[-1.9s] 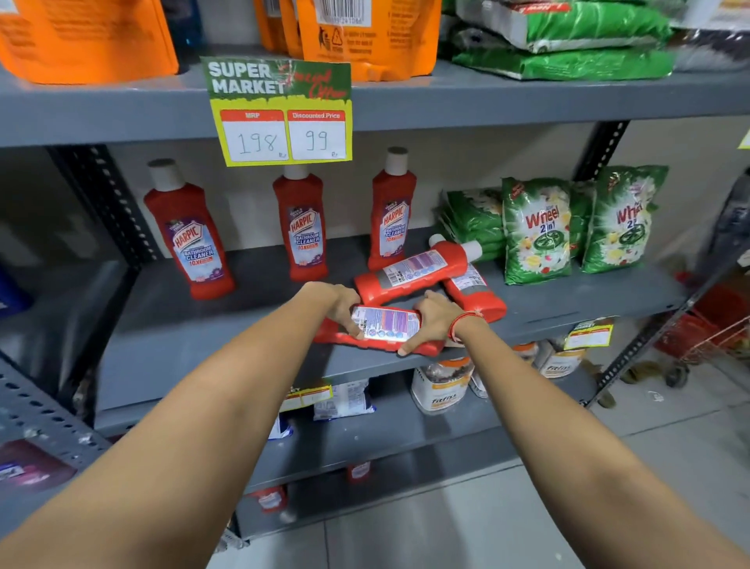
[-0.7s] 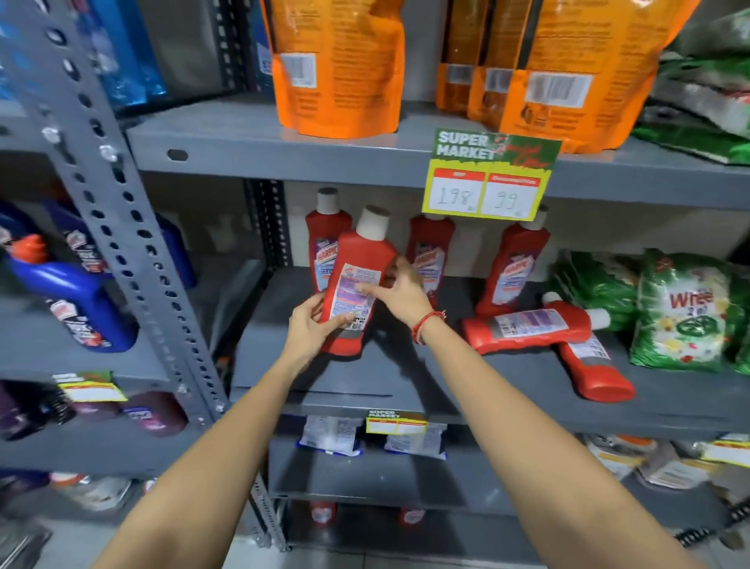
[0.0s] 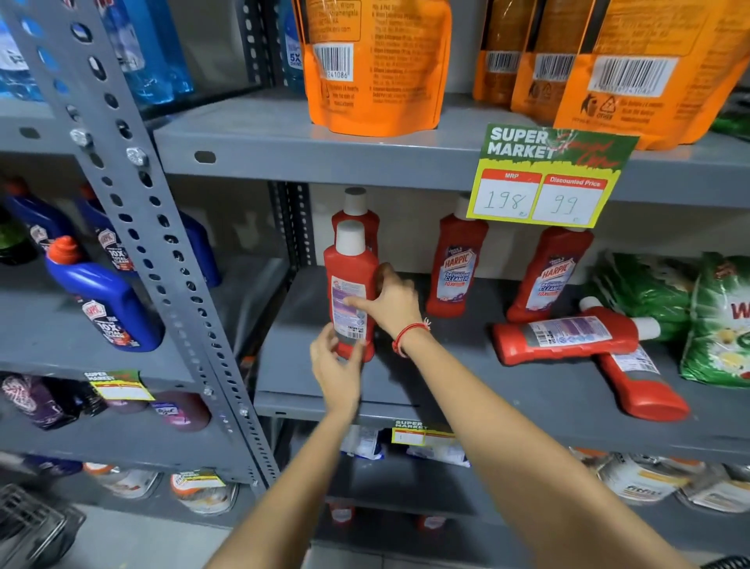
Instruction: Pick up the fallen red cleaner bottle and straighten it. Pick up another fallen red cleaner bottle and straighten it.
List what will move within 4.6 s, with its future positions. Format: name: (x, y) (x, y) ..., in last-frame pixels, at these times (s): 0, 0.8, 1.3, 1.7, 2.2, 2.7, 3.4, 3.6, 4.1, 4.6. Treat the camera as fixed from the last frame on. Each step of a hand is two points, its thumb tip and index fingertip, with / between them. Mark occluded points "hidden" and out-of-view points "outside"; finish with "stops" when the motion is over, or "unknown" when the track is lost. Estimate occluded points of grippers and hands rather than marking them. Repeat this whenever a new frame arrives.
red Harpic cleaner bottle: (570, 336) (570, 336) (570, 336) (570, 336) (574, 333) (533, 306) (465, 308) (472, 309) (463, 312) (464, 312)
left hand: (364, 343)/(336, 326) (351, 345)/(350, 316) (343, 342)/(338, 323) (437, 343)/(430, 330) (533, 343)/(524, 321) (511, 332)/(505, 310) (454, 356)/(429, 335) (485, 363)/(461, 340) (457, 363)/(447, 338) (453, 362)/(437, 339)
right hand: (344, 300)/(374, 280) (346, 322)/(358, 295) (341, 325)/(360, 299) (517, 333)/(524, 343) (568, 328)/(569, 332) (531, 314)/(537, 297) (463, 321)/(474, 301) (458, 313)/(475, 317) (468, 350)/(473, 330) (467, 358)/(477, 335)

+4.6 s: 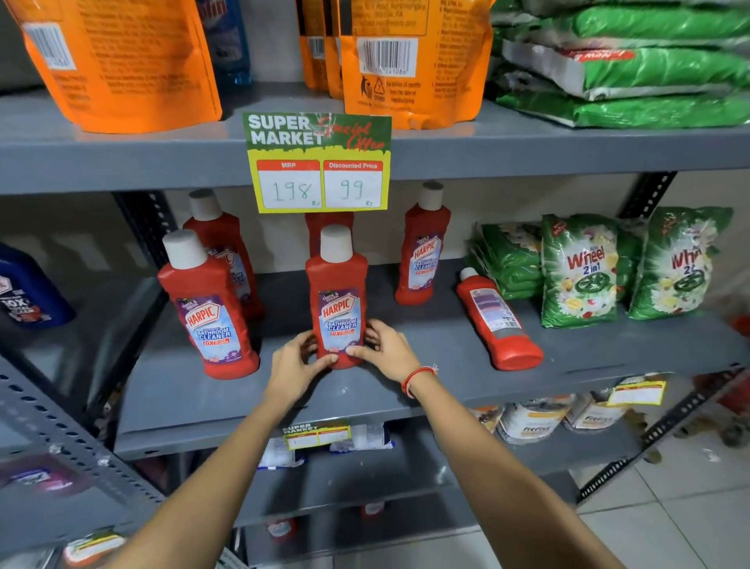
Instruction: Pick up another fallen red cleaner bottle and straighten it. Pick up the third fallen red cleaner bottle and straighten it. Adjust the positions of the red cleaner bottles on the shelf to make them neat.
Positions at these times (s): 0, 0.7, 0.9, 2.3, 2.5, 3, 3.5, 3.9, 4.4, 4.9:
red Harpic cleaner bottle: (497, 319) (494, 313) (497, 315) (441, 297) (441, 296) (444, 295) (441, 294) (444, 296) (461, 324) (466, 328)
left hand: (337, 357)/(321, 336) (469, 324)/(458, 321) (473, 308)/(462, 312) (411, 340)/(406, 322) (431, 376)/(424, 335) (457, 352)/(435, 324) (435, 350)/(424, 317) (432, 353)/(424, 325) (443, 386)/(439, 357) (389, 376)/(381, 359)
right hand: (347, 350)/(359, 324) (477, 338)/(526, 324) (484, 341)/(520, 334) (435, 331)/(445, 305) (434, 325)/(448, 312) (473, 318)/(463, 317) (428, 333)/(444, 304) (426, 330)/(448, 308) (440, 362)/(464, 340) (455, 380)/(478, 364)

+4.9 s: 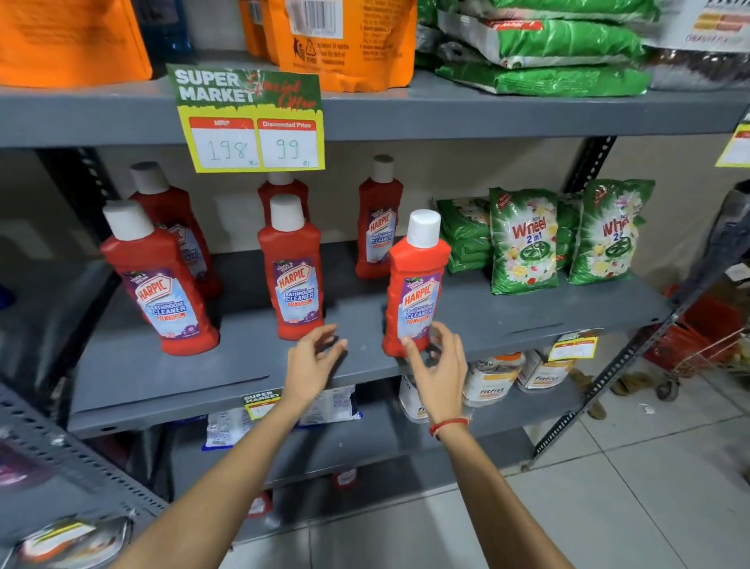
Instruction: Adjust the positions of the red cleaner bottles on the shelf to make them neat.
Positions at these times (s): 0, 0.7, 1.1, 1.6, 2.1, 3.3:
red Harpic cleaner bottle: (161, 290) (161, 290) (161, 290) (161, 290) (161, 290) (151, 314)
red Harpic cleaner bottle: (293, 277) (295, 279) (300, 298) (300, 304) stops
left hand: (346, 342)/(338, 328) (284, 308)/(283, 301) (287, 331)/(288, 322) (287, 338)/(288, 328) (191, 351)/(201, 350) (147, 343)/(148, 331)
right hand: (405, 340)/(427, 325) (302, 302)/(309, 293) (308, 323)/(314, 305) (309, 328)/(314, 309) (314, 349)/(310, 349) (169, 329)/(180, 320)

